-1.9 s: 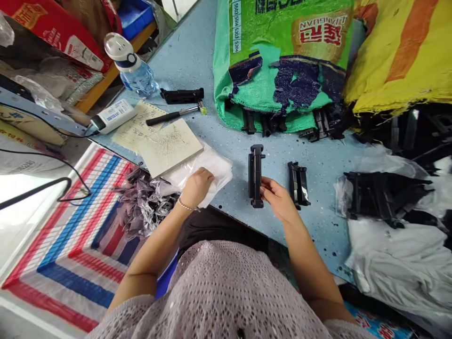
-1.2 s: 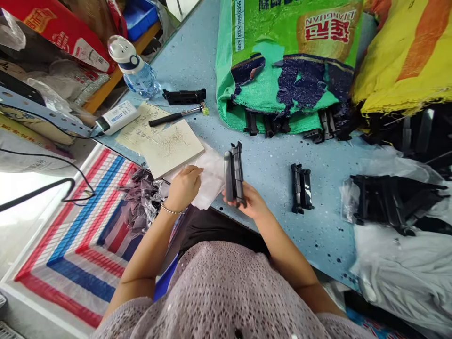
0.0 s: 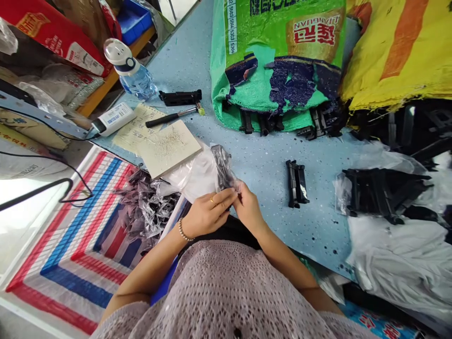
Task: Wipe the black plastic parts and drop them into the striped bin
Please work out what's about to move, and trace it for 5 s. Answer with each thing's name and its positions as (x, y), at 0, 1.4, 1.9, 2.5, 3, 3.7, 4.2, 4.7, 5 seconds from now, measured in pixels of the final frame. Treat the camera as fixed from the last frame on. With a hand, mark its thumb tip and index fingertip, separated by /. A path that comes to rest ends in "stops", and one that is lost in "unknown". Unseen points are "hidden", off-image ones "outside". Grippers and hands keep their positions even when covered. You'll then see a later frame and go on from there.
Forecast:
black plastic part: (222, 170) (138, 189) hidden hidden hidden hidden hidden hidden hidden
black plastic part: (297, 183) (297, 184) (292, 176) (223, 166) (230, 164) (222, 166) (219, 186) (162, 219) (128, 222)
clear plastic bag: (221, 168) (138, 188) hidden hidden hidden hidden hidden hidden hidden
clear plastic bag: hidden hidden hidden (202, 183) (205, 175) (201, 177) (208, 175) (174, 209) (138, 220)
left hand: (226, 210)/(239, 195) (152, 193)/(149, 194) (193, 200)/(195, 199) (208, 178)/(200, 176) (209, 180)/(208, 181) (189, 176)/(197, 177) (200, 195)/(215, 178) (173, 237)/(181, 233) (130, 214)/(134, 215)
right hand: (230, 193)/(231, 184) (297, 185)/(300, 176) (291, 187)/(290, 185) (228, 178)/(219, 180) (233, 175)/(226, 175) (226, 177)/(221, 177) (220, 192)/(216, 200) (222, 203)/(217, 201) (231, 191)/(229, 187)

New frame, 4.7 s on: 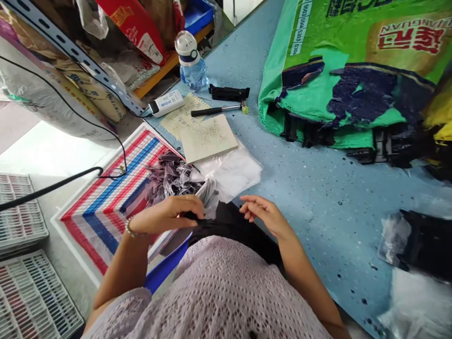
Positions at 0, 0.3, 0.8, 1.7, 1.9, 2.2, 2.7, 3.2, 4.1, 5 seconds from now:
black plastic part: (200, 202) (164, 197) hidden hidden hidden hidden hidden hidden hidden hidden
black plastic part: hidden hidden hidden (321, 140) (340, 165) (333, 187) (306, 181) (373, 244) stops
black plastic part: hidden hidden hidden (315, 148) (319, 150) (319, 150) (319, 150) (307, 160) (299, 202) (372, 228)
black plastic part: hidden hidden hidden hidden (334, 145) (334, 145) (334, 145) (334, 145) (339, 139) (312, 175)
clear plastic bag: (204, 196) (167, 197) hidden hidden hidden hidden hidden hidden hidden hidden
left hand: (199, 222)/(206, 221) (163, 189)/(165, 192) (203, 196)/(202, 195) (295, 152)/(292, 150) (288, 173)/(297, 170) (300, 186)/(291, 183) (287, 172)/(283, 165) (302, 172)/(287, 153) (291, 195)/(281, 195) (289, 168)/(290, 163)
right hand: (249, 205)/(242, 201) (259, 195)/(255, 191) (258, 197)/(254, 194) (332, 155)/(330, 143) (320, 161)/(315, 151) (302, 172)/(298, 170) (279, 196)/(277, 200) (310, 172)/(303, 172) (337, 150)/(334, 145) (281, 192)/(282, 199)

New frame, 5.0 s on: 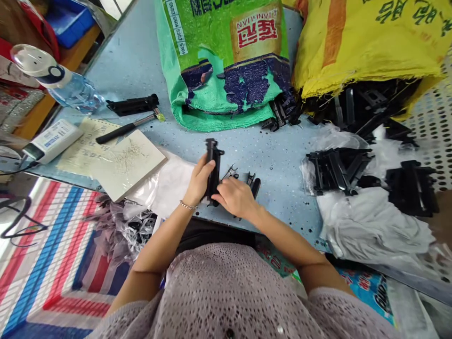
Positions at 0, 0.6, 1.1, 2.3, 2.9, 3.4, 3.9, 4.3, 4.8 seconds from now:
black plastic part: (252, 187) (252, 187) (252, 187) (252, 187) (252, 187) (259, 192) (276, 165) stops
black plastic part: (232, 177) (232, 177) (232, 177) (232, 177) (232, 177) (249, 195) (266, 167) stops
black plastic part: (212, 171) (242, 203) (242, 203) (242, 203) (242, 203) (244, 197) (250, 173) stops
black plastic part: (270, 122) (277, 116) (226, 169) (223, 201) (223, 201) (231, 190) (238, 162) stops
black plastic part: hidden hidden (282, 109) (265, 131) (204, 176) (226, 191) (221, 177) (213, 176) (171, 176)
left hand: (214, 163)/(216, 156) (227, 186)/(222, 176) (224, 160)/(227, 151) (228, 174)/(225, 156) (211, 164)/(206, 152) (226, 187)/(220, 174) (214, 178)/(214, 166) (182, 188)/(181, 191) (176, 188)/(174, 188)
right hand: (216, 188)/(223, 190) (265, 128)/(275, 123) (238, 173)/(234, 183) (269, 141)/(263, 146) (211, 175)/(219, 183) (256, 198)/(258, 179) (224, 201)/(223, 179) (221, 191)/(218, 181) (187, 184)/(184, 182)

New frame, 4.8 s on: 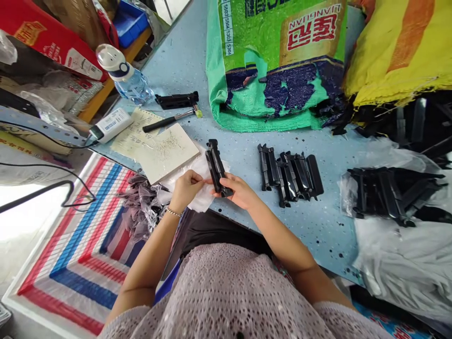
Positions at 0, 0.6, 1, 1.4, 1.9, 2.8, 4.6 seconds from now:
black plastic part: (268, 167) (268, 167) (268, 167) (268, 167) (264, 167) (210, 170) hidden
black plastic part: (218, 169) (212, 198) (214, 195) (209, 203) hidden hidden hidden
clear plastic bag: (201, 188) (205, 178) (202, 178) (204, 187) hidden hidden hidden
left hand: (205, 181)/(201, 181) (184, 182)/(196, 163) (199, 197)/(211, 179) (206, 222)/(215, 206) (182, 217)/(180, 213) (203, 176)/(203, 179) (194, 214)/(194, 215)
right hand: (219, 179)/(215, 176) (226, 196)/(211, 211) (220, 185)/(210, 196) (217, 215)/(211, 208) (271, 178)/(272, 168) (221, 184)/(216, 184) (282, 189)/(285, 185)

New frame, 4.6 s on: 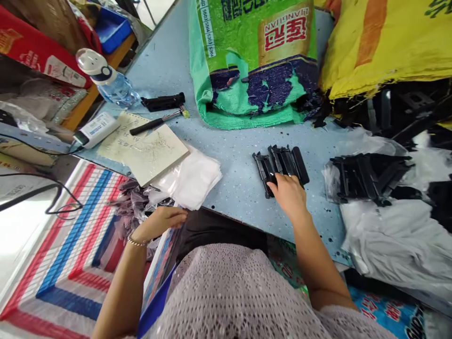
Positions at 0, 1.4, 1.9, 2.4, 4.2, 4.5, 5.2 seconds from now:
black plastic part: (298, 166) (298, 166) (298, 166) (298, 166) (295, 165) (268, 175) (251, 168)
black plastic part: (285, 163) (285, 163) (285, 163) (257, 175) hidden hidden hidden
black plastic part: (266, 173) (203, 177) (167, 233) hidden hidden hidden hidden
clear plastic bag: hidden (200, 175) (159, 237) hidden hidden hidden hidden
left hand: (188, 214)/(188, 215) (189, 207)/(204, 193) (163, 229)/(171, 216) unknown
right hand: (272, 182)/(275, 178) (210, 185)/(211, 187) (251, 185)/(243, 179) (266, 181)/(264, 174) (296, 163)/(300, 153) (273, 176)/(261, 179) (250, 189)/(251, 175)

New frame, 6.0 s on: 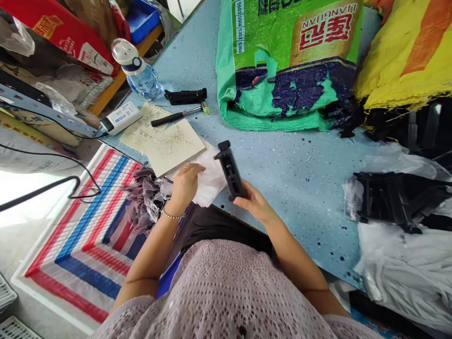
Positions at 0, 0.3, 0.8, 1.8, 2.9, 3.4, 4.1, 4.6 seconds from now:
black plastic part: (225, 171) (222, 184) (206, 174) hidden hidden hidden hidden hidden
black plastic part: (186, 96) (186, 96) (186, 96) (186, 96) (186, 96) (186, 96) (236, 134) (245, 158)
stack of clear plastic bags: (208, 177) (208, 177) (208, 177) (203, 178) (204, 177) (218, 171) stops
left hand: (195, 173)/(203, 170) (206, 189)/(220, 172) (199, 194)/(210, 185) unknown

